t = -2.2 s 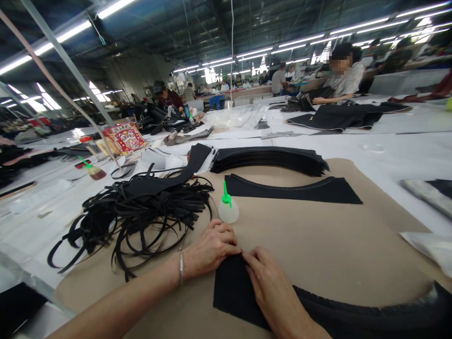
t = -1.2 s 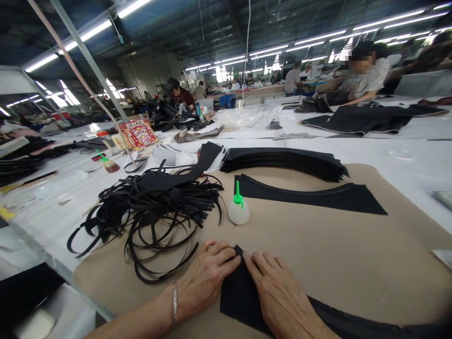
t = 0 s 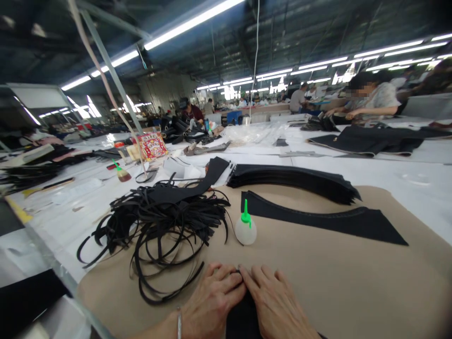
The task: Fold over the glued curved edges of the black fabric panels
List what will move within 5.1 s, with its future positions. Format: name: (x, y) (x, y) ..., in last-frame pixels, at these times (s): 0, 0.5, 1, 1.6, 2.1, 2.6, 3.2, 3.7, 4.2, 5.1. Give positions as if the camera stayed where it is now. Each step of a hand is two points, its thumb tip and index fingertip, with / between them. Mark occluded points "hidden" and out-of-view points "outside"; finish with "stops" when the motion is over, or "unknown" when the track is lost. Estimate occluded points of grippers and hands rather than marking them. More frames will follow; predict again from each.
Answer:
black fabric panel with curved edge: (244, 318) outside outside outside outside outside outside outside outside outside
left hand: (242, 302)/(251, 288) (221, 304)/(240, 302) (255, 312)/(268, 319) (261, 312)/(274, 324) (258, 321)/(279, 333) (260, 338)/(290, 338) outside outside outside outside
right hand: (262, 294)/(240, 270) (275, 328)/(260, 301) (279, 332)/(272, 322) (287, 335)/(277, 332) outside outside outside outside outside outside

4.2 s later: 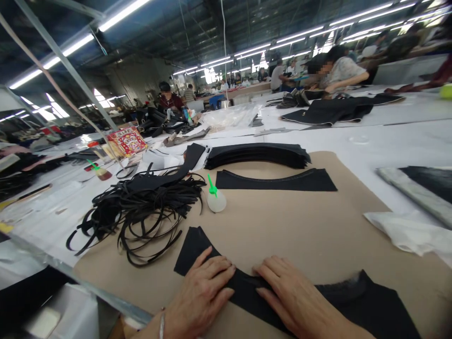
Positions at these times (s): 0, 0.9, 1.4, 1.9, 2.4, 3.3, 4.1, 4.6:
black fabric panel with curved edge: (275, 299) (278, 308) (281, 310) (288, 315) (285, 331) (290, 334) outside (287, 336)
left hand: (234, 288)/(243, 274) (246, 291)/(264, 282) (238, 304)/(267, 286) (266, 311)/(281, 291) (270, 315)/(279, 305) (283, 335)/(305, 323) outside/(308, 331) outside/(310, 330)
right hand: (267, 291)/(257, 287) (276, 292)/(268, 299) (299, 305)/(284, 307) (309, 316)/(281, 300) (299, 318)/(286, 304) (333, 333)/outside (333, 335)/(321, 333) (325, 323)/(325, 336)

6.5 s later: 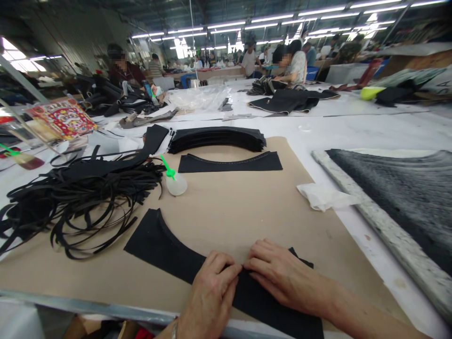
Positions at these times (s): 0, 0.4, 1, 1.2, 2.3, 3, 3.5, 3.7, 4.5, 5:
black fabric panel with curved edge: (220, 282) (220, 283) (220, 283) (220, 282) (215, 277) (214, 276) (217, 276) (217, 275) (220, 272) (222, 269)
left hand: (235, 274)/(249, 271) (233, 278)/(247, 280) (229, 282)/(247, 275) (223, 280)/(244, 274) (245, 274)/(264, 269) (249, 273)/(266, 271) (254, 282)/(268, 269) (255, 280)/(272, 266) (259, 277)/(284, 265) (270, 274)/(291, 263)
right hand: (255, 274)/(248, 278) (257, 275)/(248, 278) (258, 275)/(249, 277) (258, 275)/(249, 277) (272, 274)/(268, 272) (277, 272)/(270, 272) (290, 270)/(284, 274) (295, 273)/(286, 274) (318, 277)/(296, 265) (332, 275)/(306, 262)

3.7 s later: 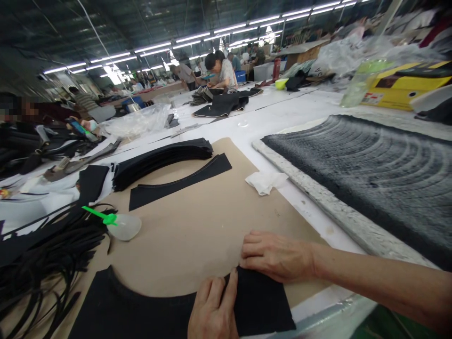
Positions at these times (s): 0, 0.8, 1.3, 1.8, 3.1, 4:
black fabric panel with curved edge: (178, 316) (182, 310) (183, 305) (184, 310) (179, 323) (181, 317)
left hand: (223, 295)/(235, 271) (227, 289)/(246, 263) (236, 280)/(250, 259) (244, 270)/(248, 253) (257, 263)/(268, 267) (248, 276)/(261, 263)
right hand: (252, 268)/(248, 273) (271, 261)/(254, 258) (281, 253)/(260, 251) (271, 258)/(266, 249) (268, 269)/(278, 281) (273, 253)/(267, 250)

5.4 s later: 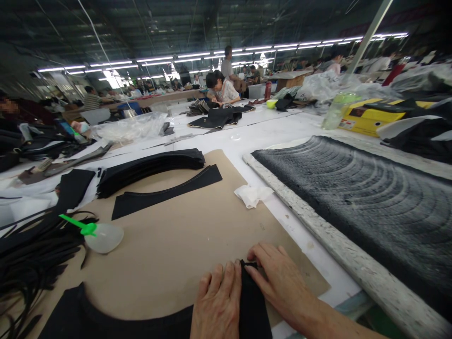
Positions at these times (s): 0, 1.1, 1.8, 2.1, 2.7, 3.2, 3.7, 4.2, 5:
black fabric panel with curved edge: (159, 328) outside outside outside outside outside outside outside outside
left hand: (231, 289)/(238, 265) (226, 282)/(241, 261) (223, 309)/(229, 283) (220, 309)/(226, 285) (158, 334)/(176, 310) outside/(182, 313) outside outside/(167, 331) outside/(160, 319)
right hand: (252, 265)/(250, 267) (252, 266)/(250, 267) (252, 286)/(228, 280) (258, 284)/(226, 281) (229, 299)/(205, 293) (213, 315)/(189, 317) (200, 329)/(195, 329) outside (186, 335)/outside

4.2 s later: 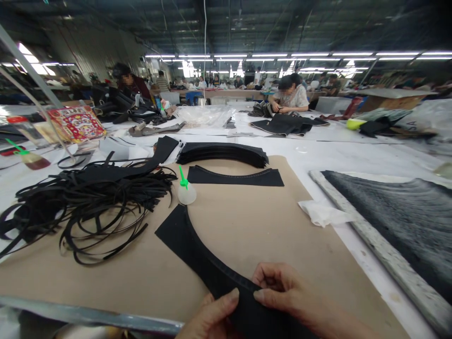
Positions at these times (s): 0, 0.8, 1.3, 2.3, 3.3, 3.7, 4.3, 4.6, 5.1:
black fabric panel with curved edge: (240, 303) (237, 298) (235, 293) (233, 292) (238, 288) (238, 289) (237, 290) (239, 289) (237, 297)
left hand: (236, 289)/(246, 283) (240, 288)/(233, 271) (239, 289)/(234, 277) (237, 282)/(232, 271) (230, 275)/(242, 268) (229, 277)/(242, 272) (224, 288)/(241, 273) (224, 288)/(242, 274) (221, 285)/(232, 276)
right hand: (254, 297)/(260, 295) (263, 295)/(251, 303) (260, 294)/(252, 301) (251, 282)/(246, 294) (266, 284)/(248, 277) (270, 289)/(243, 281) (271, 295)/(244, 275) (276, 295)/(248, 271) (255, 285)/(251, 288)

